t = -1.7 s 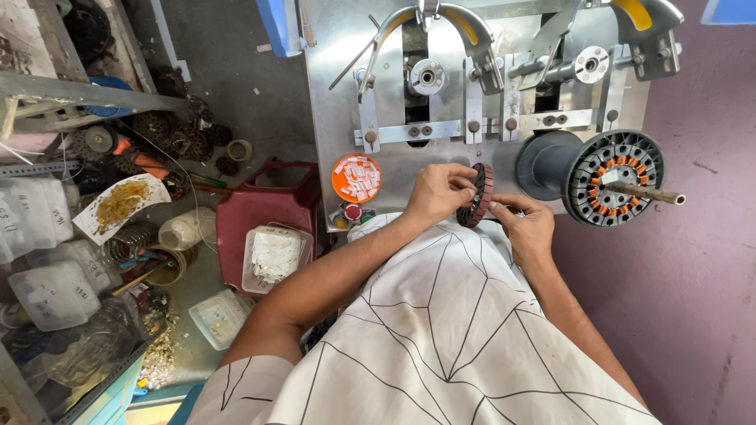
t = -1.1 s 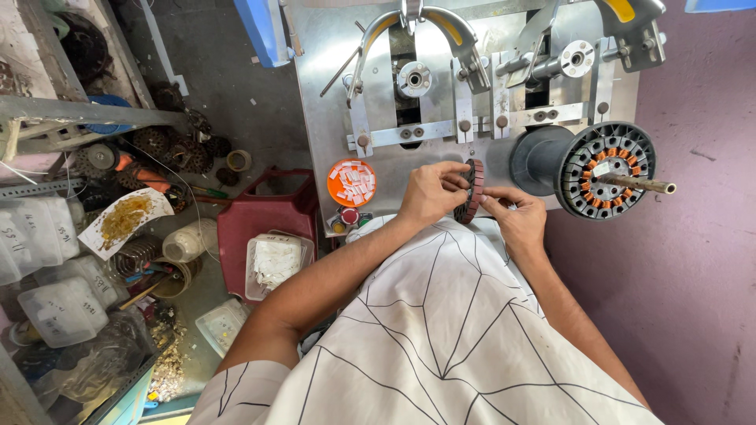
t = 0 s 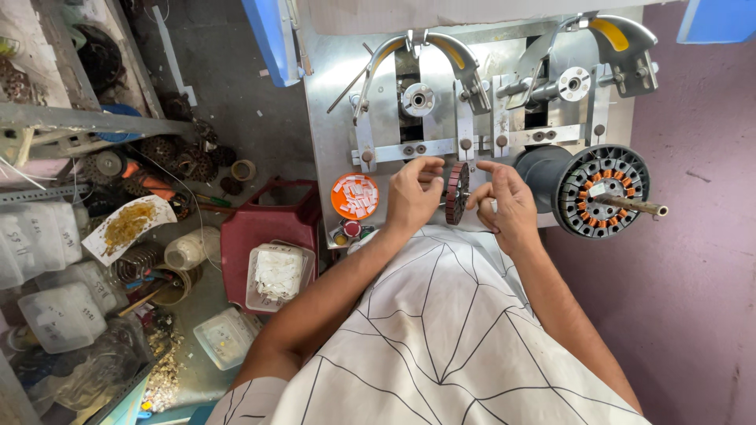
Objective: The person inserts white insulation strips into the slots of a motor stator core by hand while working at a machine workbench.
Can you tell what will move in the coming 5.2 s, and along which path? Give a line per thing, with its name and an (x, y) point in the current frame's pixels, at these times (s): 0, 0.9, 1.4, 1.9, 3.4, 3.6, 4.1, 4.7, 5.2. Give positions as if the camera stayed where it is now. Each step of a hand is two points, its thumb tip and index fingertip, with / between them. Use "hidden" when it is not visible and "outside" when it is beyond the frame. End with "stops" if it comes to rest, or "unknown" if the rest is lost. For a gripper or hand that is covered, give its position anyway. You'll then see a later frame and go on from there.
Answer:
small dark red slotted stator core: (456, 194) (474, 200) (474, 200) (474, 200) (457, 188) (458, 187) (457, 189) (457, 190) (459, 195)
white insulation strip: hidden (487, 173) (485, 174) (484, 186) (454, 176) (460, 185) (461, 185) hidden hidden
left hand: (443, 178)/(444, 161) (479, 173)/(476, 172) (478, 176)/(475, 174) (479, 185)/(480, 182) (446, 178)/(448, 172) (442, 179)/(450, 171) (442, 185)/(448, 173) stops
right hand: (501, 168)/(477, 167) (518, 163)/(491, 180) (491, 176)/(493, 172) (486, 188)/(492, 181) (465, 190)/(469, 174) (467, 190)/(470, 181) (464, 191)/(465, 182) (463, 191)/(464, 183) (501, 174)/(509, 161)

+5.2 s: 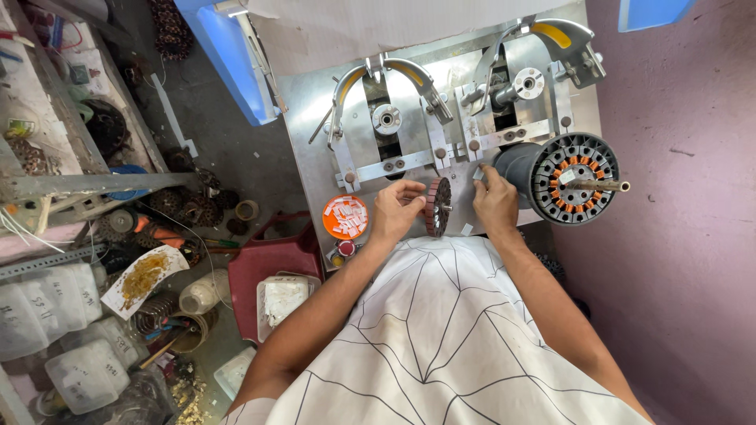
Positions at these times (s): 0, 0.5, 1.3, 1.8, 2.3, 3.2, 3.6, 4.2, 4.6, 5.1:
small dark red slotted stator core: (438, 207) (439, 218) (439, 218) (439, 210) (436, 208) (438, 214) (438, 216) (441, 220) stops
white insulation strip: (478, 174) (457, 207) (453, 207) (453, 207) (431, 201) hidden hidden hidden hidden hidden
white insulation strip: hidden hidden hidden hidden hidden hidden hidden (468, 203) (444, 211) (454, 203)
left hand: (422, 200)/(423, 189) (453, 212)/(452, 200) (445, 207)/(443, 204) (430, 205)/(427, 186) (428, 203)/(426, 197) (427, 212)/(428, 202) (425, 210)/(428, 201) (463, 219)/(465, 209) (438, 208)/(441, 214) (448, 202)/(444, 197)
right hand: (478, 181)/(483, 167) (470, 205)/(460, 207) (453, 208)/(457, 204) (456, 205)/(457, 191) (442, 203)/(440, 195) (443, 212)/(443, 205) (443, 215)/(442, 207) (488, 172)/(450, 183) (458, 213)/(457, 202) (457, 204)/(460, 200)

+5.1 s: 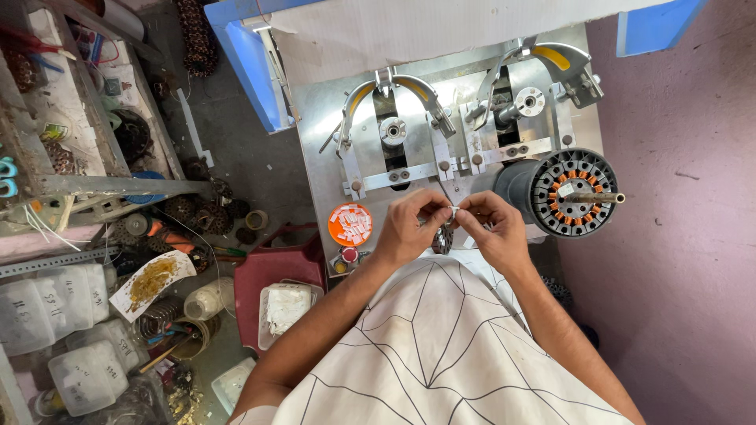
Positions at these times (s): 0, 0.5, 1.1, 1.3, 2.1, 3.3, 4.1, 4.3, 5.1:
white insulation strip: (455, 211) (446, 218) (440, 213) (435, 216) hidden hidden hidden hidden hidden
white insulation strip: (468, 242) hidden hidden hidden hidden hidden (464, 228) (468, 213) (458, 217)
left hand: (448, 210)/(445, 205) (441, 220)/(439, 219) (438, 212)/(434, 210) (431, 217)/(432, 214) (426, 223)/(431, 213) (428, 210)/(430, 200) (453, 223)/(453, 211) (460, 219)/(458, 212) (450, 218)/(449, 216)
right hand: (458, 212)/(461, 209) (452, 220)/(453, 214) (447, 219)/(447, 211) (445, 222)/(444, 216) (445, 226)/(446, 218) (468, 247)/(475, 238) (467, 232)/(473, 229) (472, 220)/(476, 221) (459, 218)/(464, 217)

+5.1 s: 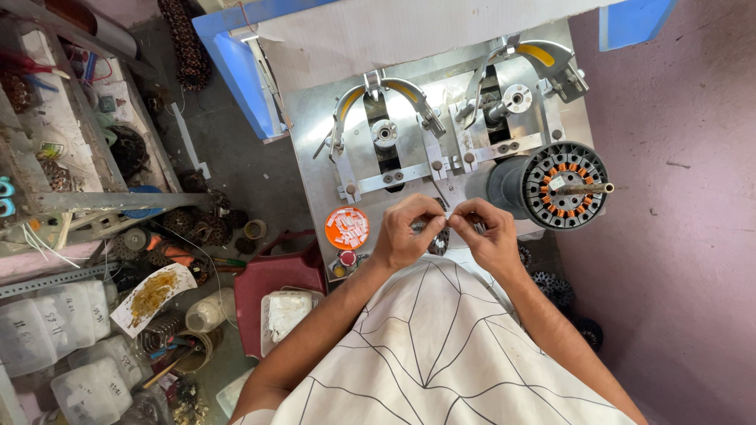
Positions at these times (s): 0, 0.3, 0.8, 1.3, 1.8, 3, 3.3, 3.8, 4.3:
white insulation strip: (448, 216) (440, 221) (430, 217) (438, 224) hidden hidden hidden hidden hidden
white insulation strip: hidden hidden hidden hidden hidden (452, 206) (448, 211) (445, 218) (433, 219)
left hand: (440, 217)/(439, 215) (436, 223)/(434, 221) (424, 219)/(425, 211) (421, 221)/(427, 212) (423, 228)/(426, 216) (444, 206)/(440, 202) (442, 212)/(441, 207) (441, 222)/(440, 217) (428, 210)/(422, 212)
right hand: (450, 217)/(455, 216) (444, 222)/(445, 213) (439, 225)/(440, 218) (443, 230)/(446, 222) (439, 230)/(441, 222) (465, 206)/(457, 203) (454, 211)/(457, 208) (449, 219)/(450, 209) (440, 224)/(441, 215)

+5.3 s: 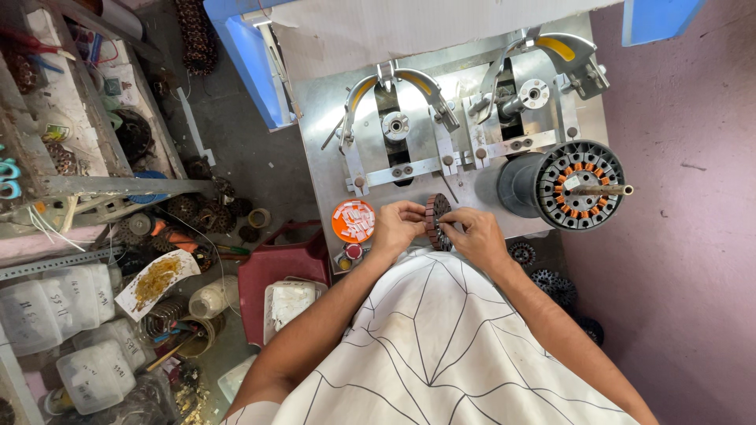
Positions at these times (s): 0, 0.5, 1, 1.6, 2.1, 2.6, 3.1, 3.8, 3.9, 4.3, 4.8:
white insulation strip: hidden hidden hidden (470, 216) (460, 213) (452, 207) (449, 208) (447, 212) (444, 214) (431, 216) hidden
left hand: (426, 225)/(425, 213) (426, 225)/(424, 213) (422, 220)/(423, 209) (464, 230)/(463, 223) (454, 211)/(452, 206) (446, 209)/(447, 204) (445, 209)/(444, 206) (435, 219)/(437, 206) (430, 215)/(428, 197) (429, 222)/(430, 210) (425, 221)/(430, 210)
right hand: (443, 226)/(443, 219) (441, 227)/(440, 220) (441, 227)/(441, 220) (484, 182)/(444, 200) (473, 194)/(455, 193) (459, 206)/(462, 202) (456, 211)/(458, 208) (450, 218)/(452, 207) (448, 219)/(451, 208) (441, 221)/(443, 214) (445, 223)/(447, 217)

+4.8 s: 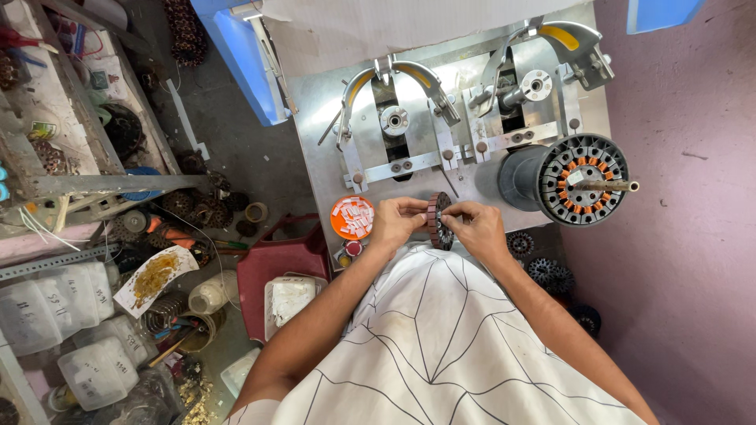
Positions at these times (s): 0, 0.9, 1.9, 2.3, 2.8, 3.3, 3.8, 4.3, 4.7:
white insulation strip: hidden hidden hidden hidden (470, 222) (456, 191) (454, 196) (451, 206) (437, 212)
left hand: (425, 217)/(430, 206) (428, 221)/(427, 207) (427, 218)/(428, 209) (433, 217)/(435, 200) (464, 218)/(465, 212) (451, 194)/(446, 190) (449, 201)/(447, 197) (439, 211)/(440, 205) (434, 207)/(428, 209)
right hand: (445, 219)/(447, 213) (442, 220)/(442, 213) (445, 227)/(442, 217) (473, 188)/(444, 199) (486, 175)/(449, 198) (462, 198)/(464, 193) (459, 201)/(462, 198) (455, 211)/(457, 200) (444, 216)/(446, 206)

